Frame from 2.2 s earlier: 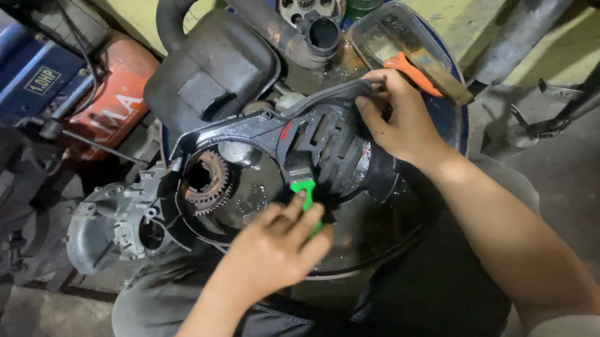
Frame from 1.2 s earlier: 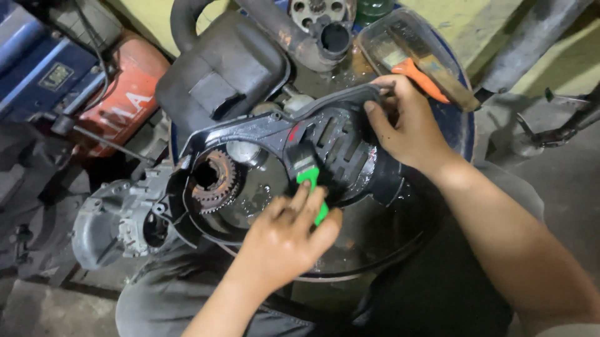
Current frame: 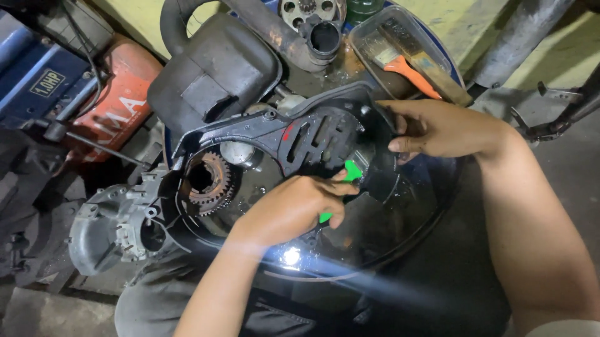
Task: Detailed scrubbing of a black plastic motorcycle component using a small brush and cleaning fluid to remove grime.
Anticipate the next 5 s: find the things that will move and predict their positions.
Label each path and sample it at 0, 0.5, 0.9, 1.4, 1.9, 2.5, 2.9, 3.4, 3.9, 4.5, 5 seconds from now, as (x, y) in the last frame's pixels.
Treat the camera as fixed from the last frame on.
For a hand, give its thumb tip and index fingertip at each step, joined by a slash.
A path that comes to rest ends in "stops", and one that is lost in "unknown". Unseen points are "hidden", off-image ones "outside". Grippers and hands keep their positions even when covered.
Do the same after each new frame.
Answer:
green-handled paintbrush: (349, 173) (322, 147) (329, 156) (340, 170) (350, 159) (354, 157) (344, 151) (328, 143) (357, 176) (354, 172) (341, 152)
left hand: (325, 224)/(322, 225) (314, 157)/(312, 158) (315, 168)/(320, 159) (327, 175)/(327, 159) (333, 185)/(345, 169) (344, 191)/(353, 176) (333, 183)/(342, 170) (320, 175)/(322, 162) (337, 209)/(351, 195) (337, 204)/(350, 189) (330, 180)/(337, 166)
right hand: (395, 149)/(375, 106) (383, 119)/(366, 94) (364, 98)/(355, 93) (370, 93)/(363, 98) (398, 132)/(376, 107) (395, 137)/(373, 107) (394, 137)/(374, 107) (394, 136)/(399, 134) (393, 134)/(374, 110) (391, 131)/(383, 125) (388, 128)/(375, 106)

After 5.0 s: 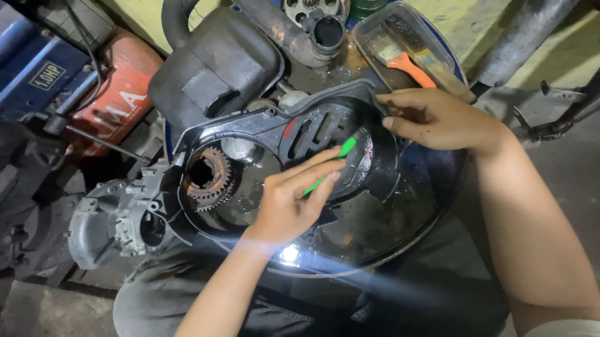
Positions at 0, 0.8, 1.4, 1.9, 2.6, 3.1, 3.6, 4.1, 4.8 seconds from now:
green-handled paintbrush: (345, 150) (355, 182) (341, 149) (350, 173) (351, 159) (343, 155) (348, 167) (354, 179) (342, 173)
left hand: (334, 179)/(341, 164) (337, 207)/(349, 196) (332, 176)/(338, 161) (324, 195)/(344, 184) (343, 188)/(351, 173) (326, 183)/(339, 170) (320, 195)/(339, 185) (324, 203)/(339, 197) (318, 195)/(329, 189)
right hand: (392, 127)/(379, 105) (389, 122)/(376, 111) (389, 122)/(394, 128) (391, 121)/(377, 112) (390, 122)/(376, 106) (389, 122)/(375, 107) (388, 123)/(375, 107) (389, 123)/(381, 121) (388, 123)/(373, 106)

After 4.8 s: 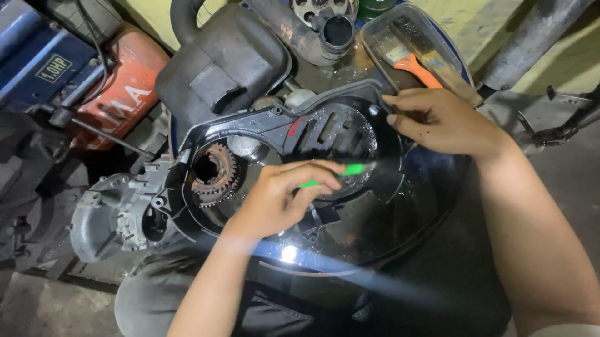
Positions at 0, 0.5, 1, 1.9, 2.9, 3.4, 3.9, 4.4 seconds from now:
green-handled paintbrush: (349, 170) (351, 170) (327, 160) (350, 164) (353, 179) (342, 136) hidden hidden
left hand: (324, 192)/(335, 186) (330, 192)/(341, 182) (296, 153)/(285, 130) (338, 174)/(347, 165) (334, 201)/(344, 192) (324, 168)/(323, 152) (449, 67)/(438, 78) (429, 62)/(434, 55)
right hand: (395, 122)/(380, 105) (394, 121)/(379, 103) (395, 124)/(380, 98) (388, 108)/(371, 101) (426, 64)/(421, 53) (421, 157)/(422, 158) (419, 186)/(424, 167) (412, 188)/(413, 166)

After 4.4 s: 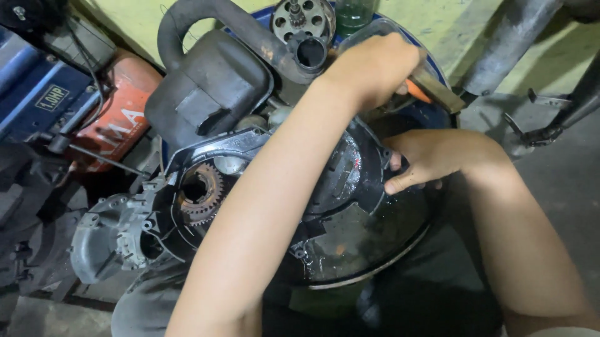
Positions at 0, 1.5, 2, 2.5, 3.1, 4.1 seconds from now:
green-handled paintbrush: hidden (303, 177) (331, 189) (331, 197) (326, 185) (329, 191)
left hand: (398, 73)/(403, 66) (288, 185)/(282, 177) (312, 198)/(319, 192) (314, 216)/(320, 202) (314, 200)/(316, 187) (315, 211)/(317, 196)
right hand: (392, 195)/(393, 173) (378, 136)/(381, 135) (361, 117)/(367, 116) stops

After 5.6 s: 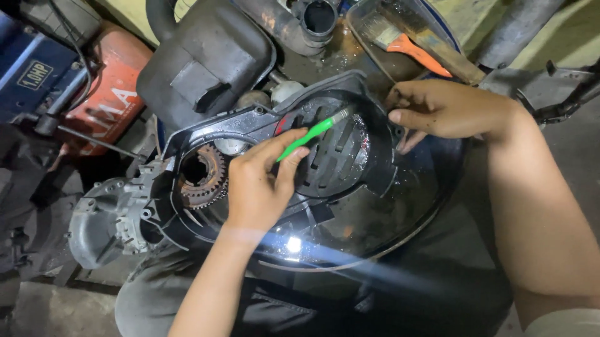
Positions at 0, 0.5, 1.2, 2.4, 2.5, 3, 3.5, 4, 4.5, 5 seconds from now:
green-handled paintbrush: (316, 130) (333, 182) (337, 169) (340, 158) (332, 143) (345, 162) (340, 170) (335, 182) (325, 168) (335, 173)
left hand: (301, 153)/(301, 133) (310, 200)/(322, 180) (309, 190)/(325, 165) (320, 176)/(327, 157) (315, 164)/(323, 143) (331, 184)/(334, 166) (325, 190)/(328, 171) (317, 199)/(320, 182) (311, 187)/(313, 165) (318, 194)/(323, 172)

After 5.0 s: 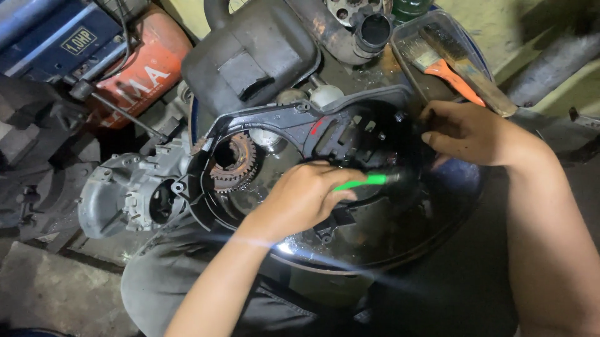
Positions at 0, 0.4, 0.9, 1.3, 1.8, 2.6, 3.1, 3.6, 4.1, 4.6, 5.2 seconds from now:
green-handled paintbrush: (371, 180) (369, 176) (364, 183) (364, 172) (364, 186) (363, 173) (363, 175) (361, 173) (367, 172) (366, 187) (361, 180)
left hand: (351, 198)/(359, 177) (351, 193)/(356, 174) (345, 198)/(351, 182) (345, 189)/(351, 167) (341, 201)/(351, 183) (347, 188)/(352, 168) (345, 189)/(351, 169) (342, 189)/(349, 168) (350, 190)/(355, 171) (343, 203)/(354, 184) (339, 194)/(349, 174)

